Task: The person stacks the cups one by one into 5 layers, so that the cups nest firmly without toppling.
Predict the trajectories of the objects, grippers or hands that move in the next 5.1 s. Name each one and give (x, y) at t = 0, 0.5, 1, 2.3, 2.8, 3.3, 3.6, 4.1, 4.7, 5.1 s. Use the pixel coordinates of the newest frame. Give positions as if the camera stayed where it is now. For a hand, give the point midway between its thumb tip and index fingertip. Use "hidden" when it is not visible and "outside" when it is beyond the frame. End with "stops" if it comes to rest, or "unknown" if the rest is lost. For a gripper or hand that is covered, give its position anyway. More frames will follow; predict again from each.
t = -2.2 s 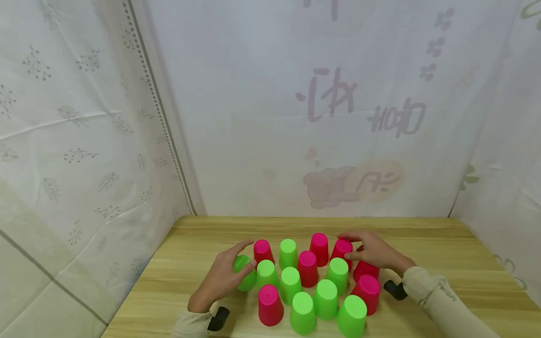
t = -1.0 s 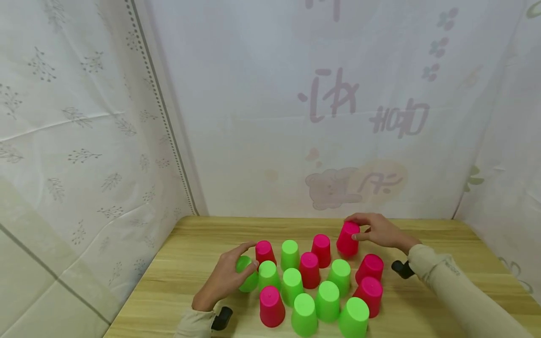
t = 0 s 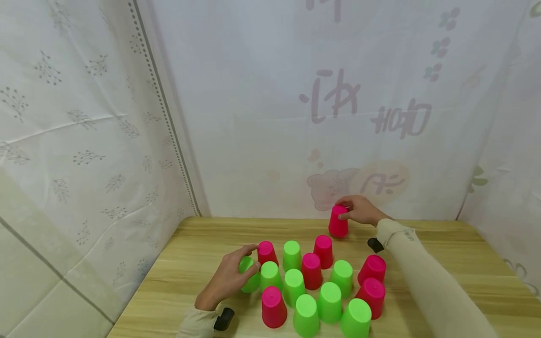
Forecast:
pink plastic cup: (267, 253) (267, 253) (267, 253) (267, 251) (271, 241) (285, 228) (296, 225) (306, 222) (310, 222) (311, 221)
left hand: (253, 257) (256, 254) (256, 252) (260, 250) (266, 237) (279, 222) (291, 219) (302, 216) stops
right hand: (331, 212) (325, 213) (323, 212) (337, 219) (346, 263) (356, 273) (365, 267) stops

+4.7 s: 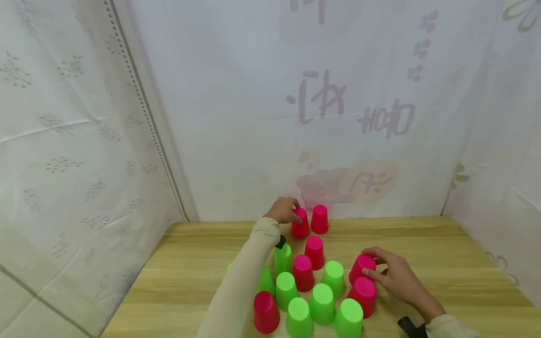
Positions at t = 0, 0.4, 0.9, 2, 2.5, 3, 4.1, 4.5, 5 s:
pink plastic cup: (363, 268) (362, 267) (362, 267) (357, 260) (346, 237) (342, 224) (337, 219) stops
green plastic cup: (283, 259) (283, 259) (283, 259) (283, 259) (283, 259) (283, 259) (281, 260) (280, 256) (276, 240)
left hand: (294, 216) (294, 215) (293, 217) (278, 241) (277, 257) (279, 258) (277, 259) (275, 253) (270, 236)
right hand: (356, 264) (355, 264) (355, 264) (352, 252) (340, 228) (336, 214) (331, 211) (332, 210) (352, 221)

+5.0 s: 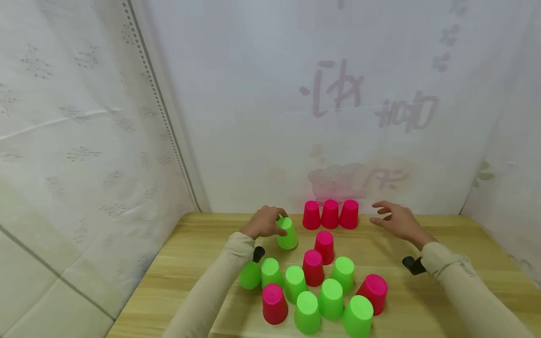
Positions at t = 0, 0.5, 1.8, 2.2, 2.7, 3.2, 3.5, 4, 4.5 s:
green plastic cup: (287, 234) (289, 219) (293, 215) stops
pink plastic cup: (373, 292) (373, 292) (372, 292) (373, 290) (373, 275) (374, 241) (373, 226) (374, 216) (370, 216)
left hand: (281, 229) (284, 213) (281, 207) (267, 213) (236, 251) (236, 267) (239, 268) stops
right hand: (365, 217) (364, 264) (363, 289) (364, 286) (366, 269) (366, 235) (367, 220) (368, 209) (366, 208)

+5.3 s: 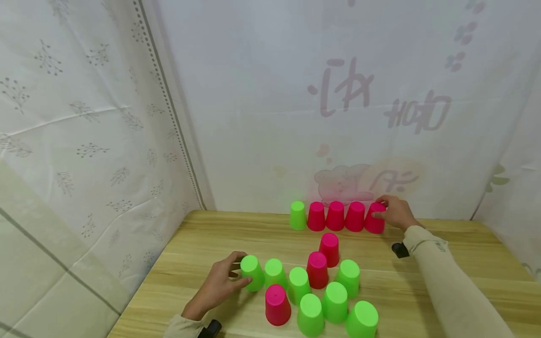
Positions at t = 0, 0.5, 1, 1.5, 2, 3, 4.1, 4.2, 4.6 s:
green plastic cup: (252, 272) (244, 262) (255, 244) (276, 227) (290, 208) (306, 196) stops
left hand: (246, 270) (237, 259) (248, 240) (269, 222) (284, 202) (299, 189) (289, 194) (286, 195) (279, 209)
right hand: (370, 210) (373, 209) (381, 214) (373, 253) (368, 297) (361, 318) (355, 318) (355, 318) (357, 312)

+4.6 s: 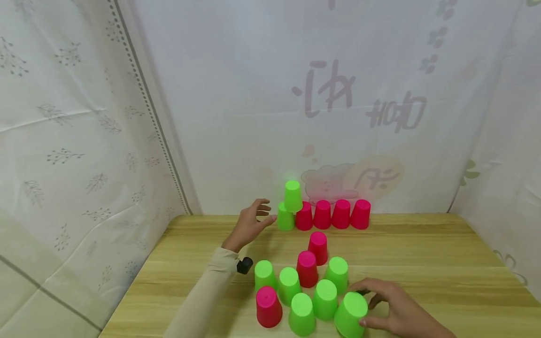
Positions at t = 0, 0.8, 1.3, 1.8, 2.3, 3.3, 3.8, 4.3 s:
green plastic cup: (351, 315) (353, 298) (348, 273) (335, 246) (329, 236) (321, 209) (317, 199) (316, 197)
left hand: (267, 210) (263, 263) (262, 272) stops
right hand: (347, 309) (351, 289) (345, 263) (331, 239) (323, 229) (312, 201) (309, 191) (308, 188)

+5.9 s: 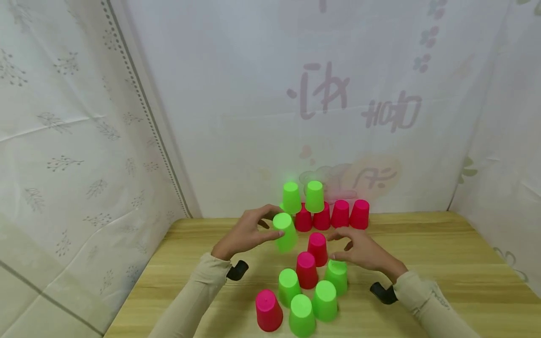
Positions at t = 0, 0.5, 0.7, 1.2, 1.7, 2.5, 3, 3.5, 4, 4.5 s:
green plastic cup: (284, 231) (316, 200) (326, 196) (334, 194) stops
green plastic cup: (336, 275) (336, 274) (337, 274) (336, 274) (336, 274) (336, 274) (336, 274) (343, 262) (349, 239) (355, 203)
left hand: (278, 225) (311, 193) (320, 190) (328, 188) (330, 189) (327, 185) (315, 182) (296, 215) (275, 259) (263, 287)
right hand: (323, 249) (330, 267) (331, 268) (329, 269) (328, 269) (327, 270) (328, 268) (336, 254) (344, 231) (350, 195)

